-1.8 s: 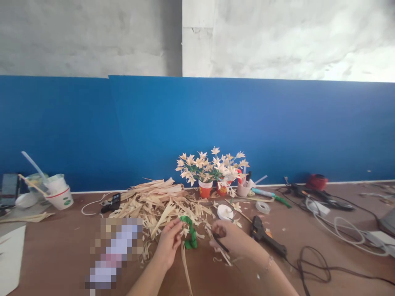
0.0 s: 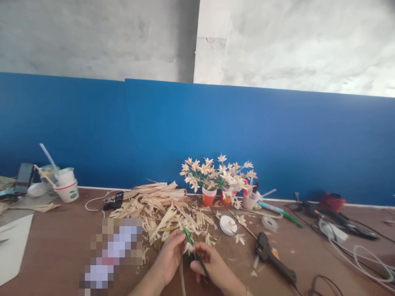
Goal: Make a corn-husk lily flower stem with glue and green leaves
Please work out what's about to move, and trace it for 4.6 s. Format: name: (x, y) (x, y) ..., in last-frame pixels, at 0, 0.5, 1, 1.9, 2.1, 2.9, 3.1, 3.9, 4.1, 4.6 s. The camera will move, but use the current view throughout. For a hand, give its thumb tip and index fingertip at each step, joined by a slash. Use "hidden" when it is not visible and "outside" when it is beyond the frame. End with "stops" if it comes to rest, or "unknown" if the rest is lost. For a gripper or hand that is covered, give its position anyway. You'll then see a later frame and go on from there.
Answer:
black-handled scissors: (198, 258) (197, 257) (196, 257) (196, 254) (196, 254) (197, 250) (200, 251) (205, 255) (205, 257) (205, 259)
green ribbon strip: (188, 246) (189, 249) (189, 249) (189, 249) (189, 249) (189, 247) (192, 245) (197, 254) stops
corn-husk lily flower: (189, 247) (189, 247) (189, 248) (190, 251) (190, 250) (189, 249) (188, 247) (192, 253) (191, 253) (193, 267)
left hand: (186, 235)/(184, 238) (186, 235)/(185, 238) (188, 236)/(186, 239) (190, 239)/(188, 242) (191, 239)/(188, 242) (189, 238)/(187, 241) (186, 235)/(188, 232) (188, 236)/(191, 242) (188, 236)/(190, 243) (195, 245)/(192, 252)
right hand: (190, 267)/(191, 255) (190, 270)/(190, 258) (187, 264)/(190, 256) (188, 259)/(191, 254) (188, 260)/(192, 255) (189, 255)/(193, 251) (193, 253)/(199, 242) (210, 268)/(205, 247) (211, 274)/(205, 244) (205, 247)/(193, 241)

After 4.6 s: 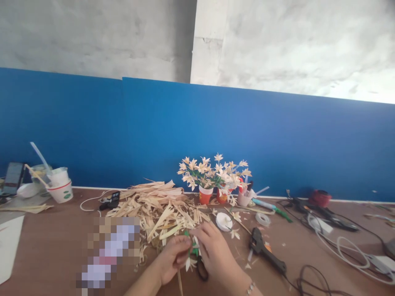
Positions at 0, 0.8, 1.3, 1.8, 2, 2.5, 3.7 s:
right hand: (202, 243)/(190, 238) (229, 213)/(226, 213) (223, 216)/(221, 217) (231, 220)/(226, 218) (236, 219)/(228, 216) (240, 225)/(235, 228) (246, 219)/(244, 233)

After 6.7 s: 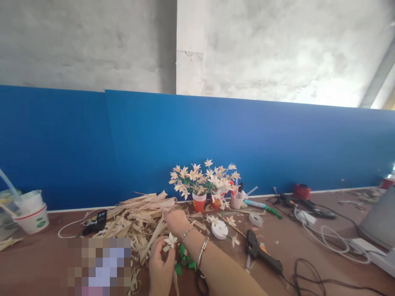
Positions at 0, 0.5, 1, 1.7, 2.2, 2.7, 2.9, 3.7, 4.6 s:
thin wire stem: hidden hidden hidden (191, 204) (200, 263) (189, 266) (189, 268) (189, 270) (188, 272)
left hand: (173, 244)/(170, 242) (173, 245)/(172, 243) (173, 244)/(172, 242) (173, 236)/(172, 242) (175, 242)/(172, 244) (170, 236)/(173, 239) stops

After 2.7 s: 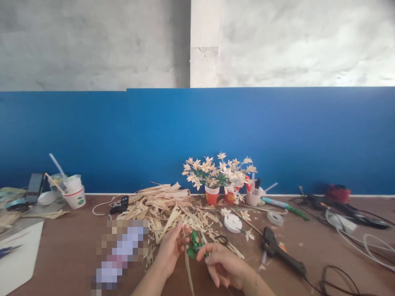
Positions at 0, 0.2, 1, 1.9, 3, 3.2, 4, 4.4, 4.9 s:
left hand: (183, 223)/(186, 227) (183, 222)/(186, 227) (182, 225)/(184, 225) (184, 224)/(186, 228) (185, 226)/(184, 229) (184, 226)/(184, 229) (189, 230)/(191, 231) (188, 231)/(193, 233) (187, 228)/(188, 231)
right hand: (207, 261)/(197, 261) (206, 263)/(196, 262) (205, 265)/(196, 263) (205, 266)/(196, 264) (195, 261)/(192, 264) stops

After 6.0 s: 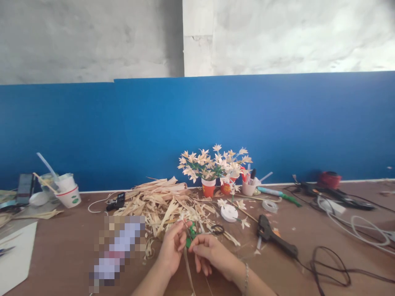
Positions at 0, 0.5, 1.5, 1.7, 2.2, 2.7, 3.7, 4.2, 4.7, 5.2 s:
thin wire stem: (193, 247) (193, 247) (193, 248) (194, 248) (193, 248) (193, 248) (193, 248) (193, 246) (191, 243) (196, 227)
left hand: (184, 222)/(186, 224) (184, 219)/(185, 225) (183, 219)/(183, 224) (184, 219)/(183, 225) (182, 222)/(182, 222) (187, 223)/(187, 230) (187, 223)/(188, 225) (190, 224)/(191, 228) (186, 219)/(184, 219) (197, 221)/(194, 224)
right hand: (191, 248)/(190, 252) (191, 248)/(190, 252) (192, 251)/(190, 253) (192, 250)/(189, 254) (191, 250)/(189, 253) (190, 249)/(189, 253) (191, 248)/(189, 253) (190, 244)/(190, 250) (195, 235)/(194, 237) (202, 224)/(199, 225)

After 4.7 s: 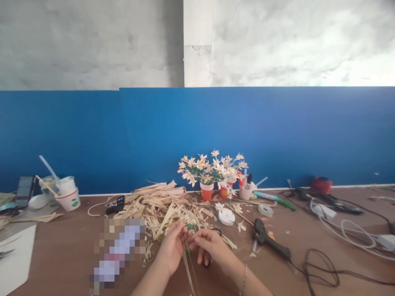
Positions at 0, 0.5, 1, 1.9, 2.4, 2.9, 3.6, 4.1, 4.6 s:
black hot glue gun: (267, 238) (267, 238) (267, 238) (267, 238) (261, 233) (268, 229) (251, 228) (210, 246) (211, 246)
corn-husk lily flower: hidden (199, 215) (203, 222) (202, 226) hidden hidden hidden hidden hidden
thin wire stem: (189, 246) (195, 230) hidden hidden hidden hidden hidden hidden hidden
left hand: (185, 222)/(183, 223) (196, 224)/(193, 227) (197, 233)/(198, 228) (195, 233)/(199, 236) (193, 234)/(193, 240) (193, 235)/(193, 241) (191, 233)/(192, 239) stops
right hand: (193, 238)/(193, 240) (201, 227)/(197, 228) (202, 226)/(199, 220) (203, 222)/(199, 220) (273, 240)/(267, 228) (273, 237)/(270, 231) (242, 227)/(242, 226) (217, 254)/(213, 247) (215, 249)/(214, 246)

